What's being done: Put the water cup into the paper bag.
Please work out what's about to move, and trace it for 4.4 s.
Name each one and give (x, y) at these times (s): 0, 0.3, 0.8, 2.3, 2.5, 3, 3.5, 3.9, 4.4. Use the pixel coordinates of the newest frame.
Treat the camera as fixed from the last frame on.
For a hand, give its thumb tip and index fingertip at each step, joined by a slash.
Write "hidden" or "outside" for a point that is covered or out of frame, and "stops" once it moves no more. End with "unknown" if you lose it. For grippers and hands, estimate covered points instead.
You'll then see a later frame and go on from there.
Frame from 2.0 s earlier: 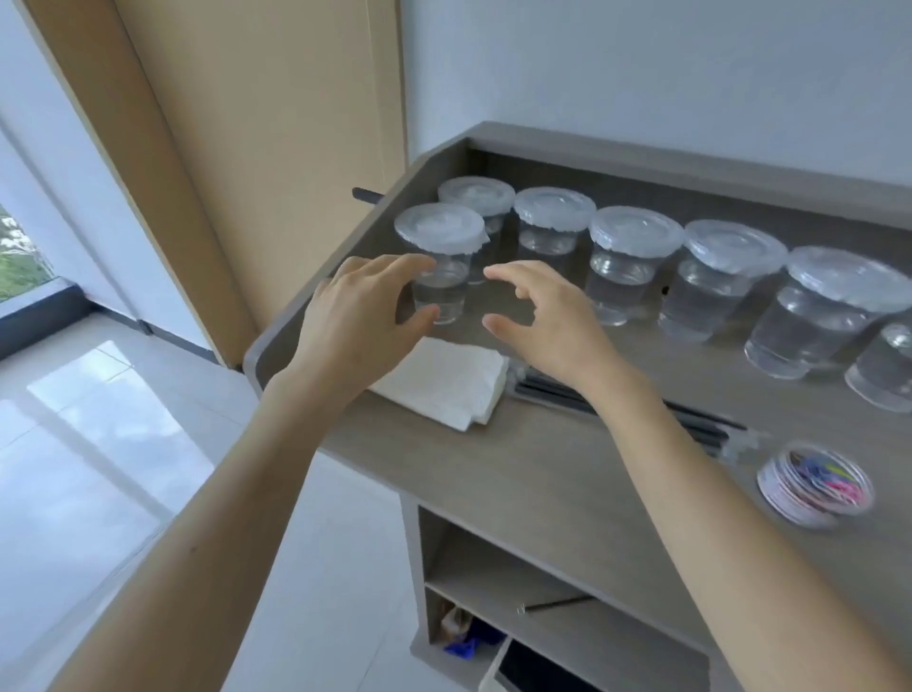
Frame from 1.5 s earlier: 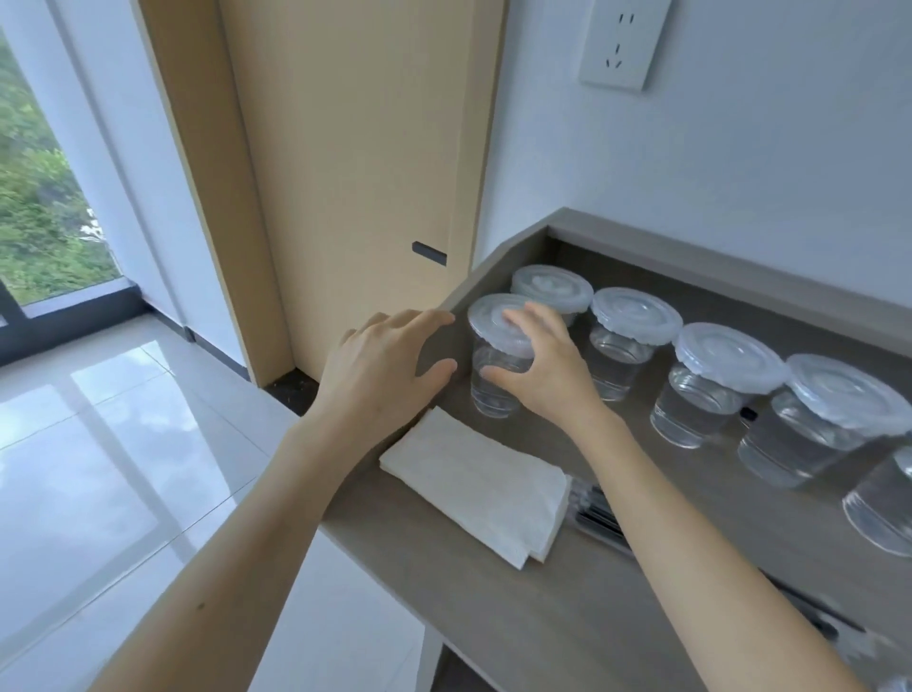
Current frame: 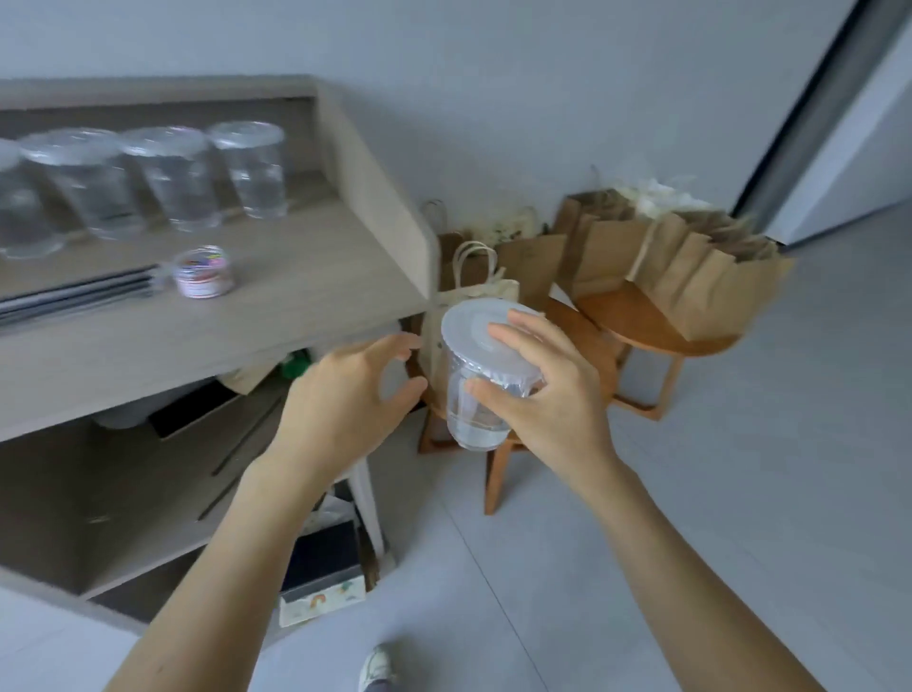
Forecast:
clear lidded water cup: (483, 372) (656, 377) (744, 279) (680, 150) (668, 152) (644, 167) (625, 196) (602, 232) (600, 250)
left hand: (420, 374)/(420, 332) (597, 372)/(598, 341) (698, 278)/(697, 265) (630, 177)/(624, 177) (616, 189)/(612, 191) (611, 229)/(595, 216) (618, 233)/(585, 207) stops
right hand: (470, 378)/(486, 328) (636, 391)/(649, 353) (734, 287)/(747, 273) (673, 163)/(670, 152) (663, 163)/(658, 156) (643, 179)/(637, 172) (626, 211)/(618, 202) (607, 245)/(597, 237) (607, 261)/(597, 255)

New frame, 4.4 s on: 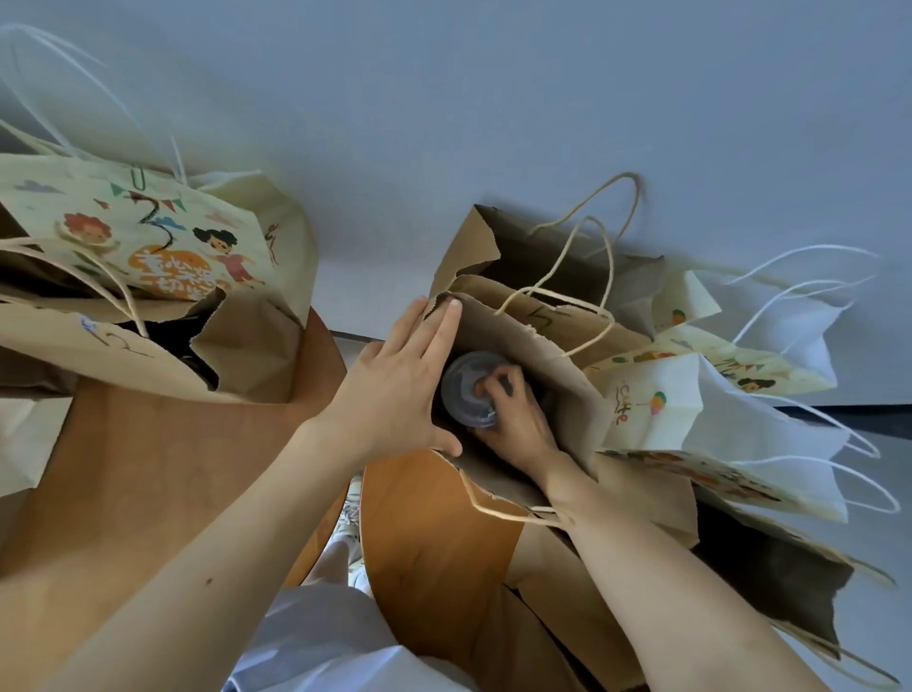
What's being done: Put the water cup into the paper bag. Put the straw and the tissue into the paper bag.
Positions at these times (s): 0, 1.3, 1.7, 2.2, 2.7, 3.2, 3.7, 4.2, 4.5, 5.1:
brown paper bag with handles: (520, 399) (480, 416) stops
left hand: (471, 434)/(460, 291) outside unknown
right hand: (468, 423)/(475, 384) outside/(523, 664) outside unknown

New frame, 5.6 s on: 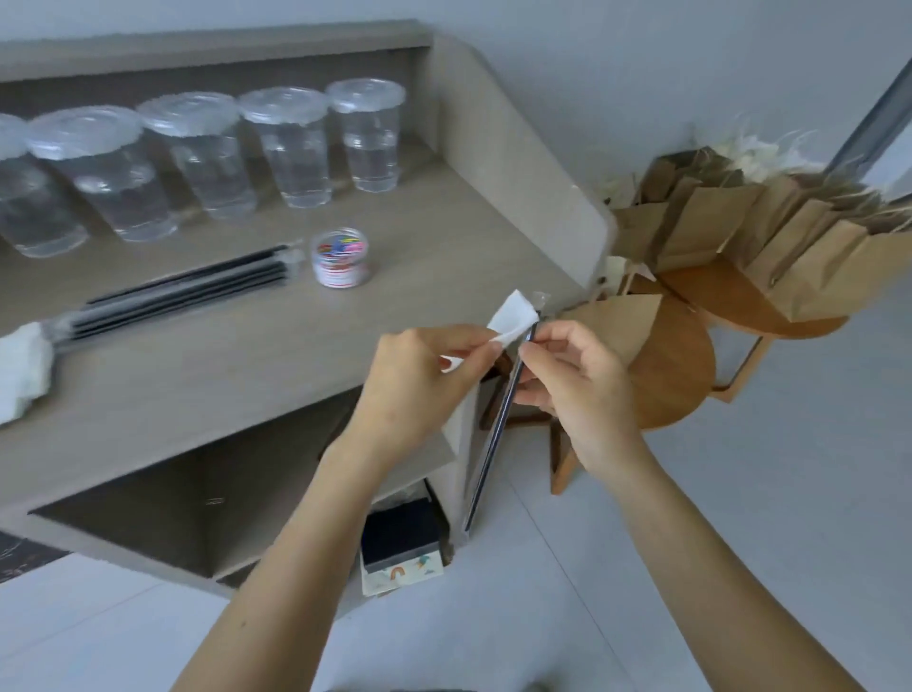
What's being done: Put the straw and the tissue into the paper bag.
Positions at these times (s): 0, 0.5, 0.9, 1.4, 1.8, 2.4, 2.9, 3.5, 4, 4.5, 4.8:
wrapped black straw: (500, 421) (732, 373) (823, 267) (893, 199) (826, 174) (791, 112) (804, 100) (755, 143) (727, 170) hidden hidden
white tissue: (502, 322) (763, 345) (854, 249) outside (847, 159) (804, 98) (815, 82) (770, 125) (743, 154) (744, 141) (752, 152)
left hand: (495, 342)/(515, 340) (746, 362)/(752, 339) (821, 264)/(807, 276) (883, 203)/(867, 213) (798, 174)/(794, 173) (709, 170)/(706, 169) (718, 201)/(691, 173) (722, 196)/(687, 167) stops
right hand: (519, 345)/(522, 341) (755, 335)/(763, 333) (840, 251)/(847, 236) (903, 188)/(887, 192) (837, 163)/(830, 162) (806, 99)/(800, 103) (813, 89)/(816, 85) (765, 130)/(755, 138) (732, 164)/(721, 167) (728, 161)/(722, 150) (731, 155)/(725, 143)

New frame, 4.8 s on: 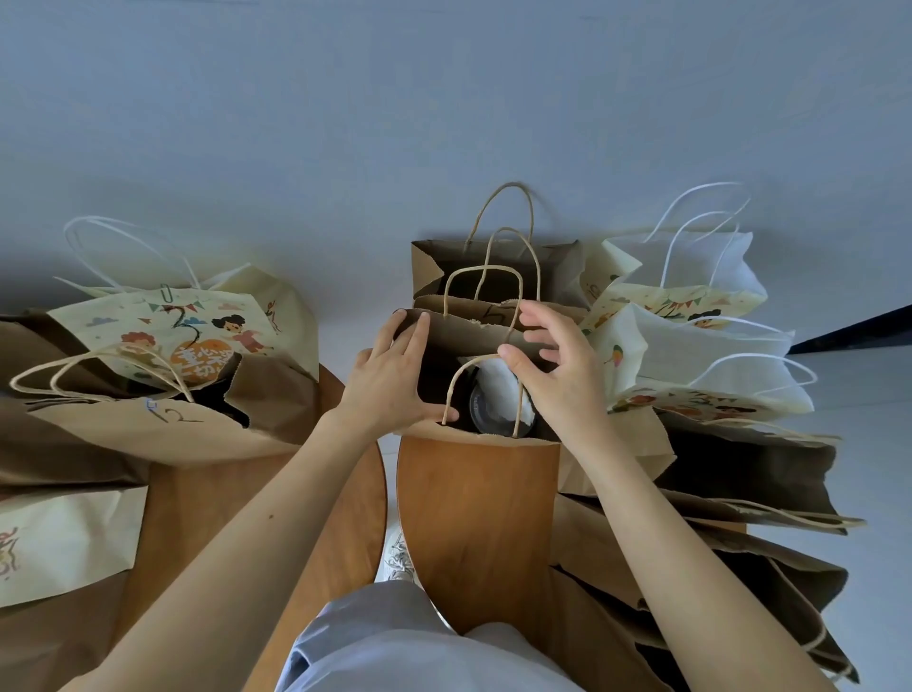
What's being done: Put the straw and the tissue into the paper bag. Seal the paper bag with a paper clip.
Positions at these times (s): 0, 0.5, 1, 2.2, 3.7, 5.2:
brown paper bag with handles: (482, 390) (470, 407) stops
left hand: (460, 402)/(426, 303) (441, 377)/(431, 309) (351, 572)/(330, 502) unknown
right hand: (500, 346)/(517, 300) (524, 351)/(531, 315) (450, 548)/(435, 507) unknown

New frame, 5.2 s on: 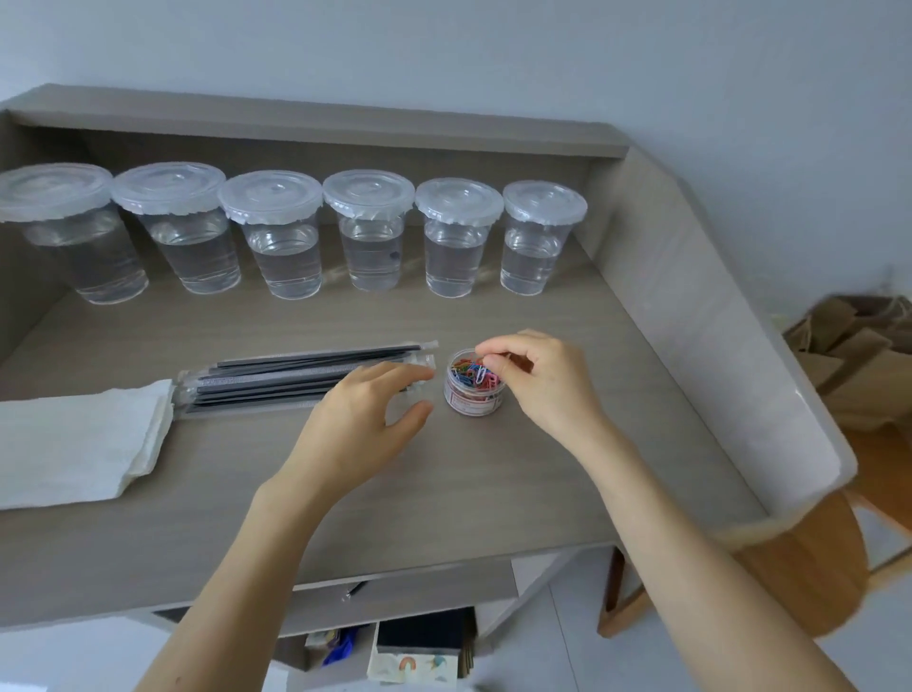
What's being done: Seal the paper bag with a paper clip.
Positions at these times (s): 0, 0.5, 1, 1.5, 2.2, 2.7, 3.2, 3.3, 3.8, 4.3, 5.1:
red paper clip: hidden (481, 368) (494, 342) (488, 350) (497, 331) (498, 330) (528, 357) (561, 376) outside outside outside
left hand: (430, 401)/(434, 373) (420, 431)/(431, 396) (456, 370)/(457, 353) (484, 361)/(487, 352) (492, 336)/(499, 336) (491, 331)/(500, 338) (501, 355)/(508, 351) (520, 370)/(528, 366) outside outside outside
right hand: (486, 356)/(473, 350) (483, 362)/(473, 350) (504, 340)/(502, 330) (493, 344)/(492, 334) (500, 336)/(497, 331) (499, 334)/(500, 334) (533, 363)/(530, 360) (564, 381)/(560, 380) outside outside outside

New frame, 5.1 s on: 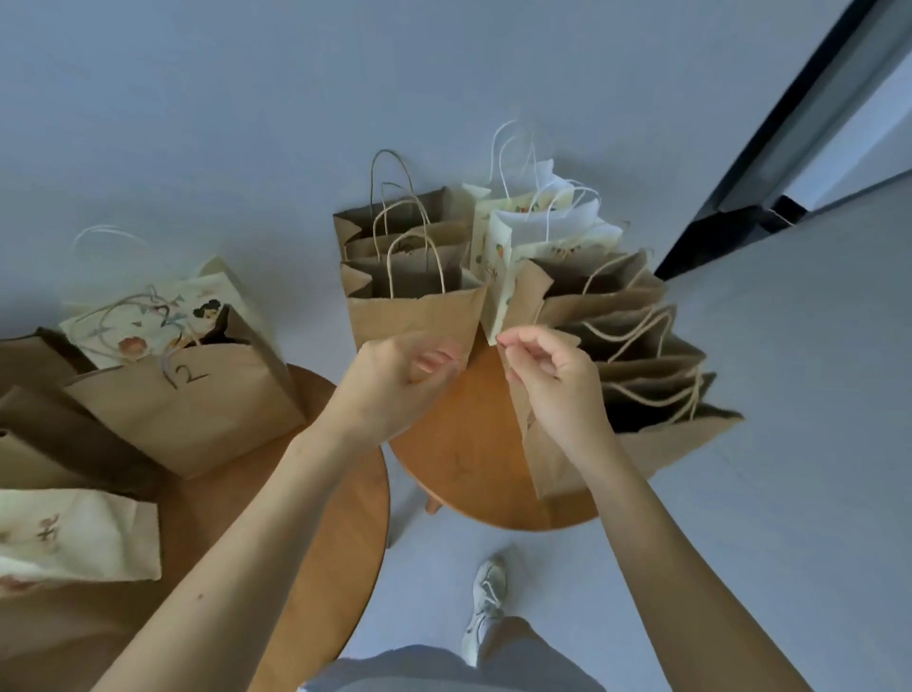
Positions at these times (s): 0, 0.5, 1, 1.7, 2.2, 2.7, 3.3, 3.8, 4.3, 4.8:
red paper clip: (500, 342) (475, 248) (449, 250) (428, 254) (411, 266) (403, 271) (405, 274) (406, 253) (417, 258) (435, 264)
left hand: (454, 360)/(463, 355) (436, 268)/(439, 265) (410, 295)/(400, 248) (396, 291)/(396, 281) (396, 272)/(400, 285) (394, 276)/(399, 285) (396, 275)/(401, 287) (407, 249)/(405, 259) (407, 254)/(410, 262) (397, 246)/(401, 252)
right hand: (508, 345)/(494, 335) (476, 252)/(468, 236) (454, 253)/(446, 247) (435, 255)/(427, 247) (421, 260)/(415, 257) (405, 262)/(400, 262) (406, 265)/(401, 262) (409, 250)/(403, 243) (421, 258)/(415, 251) (441, 260)/(434, 252)

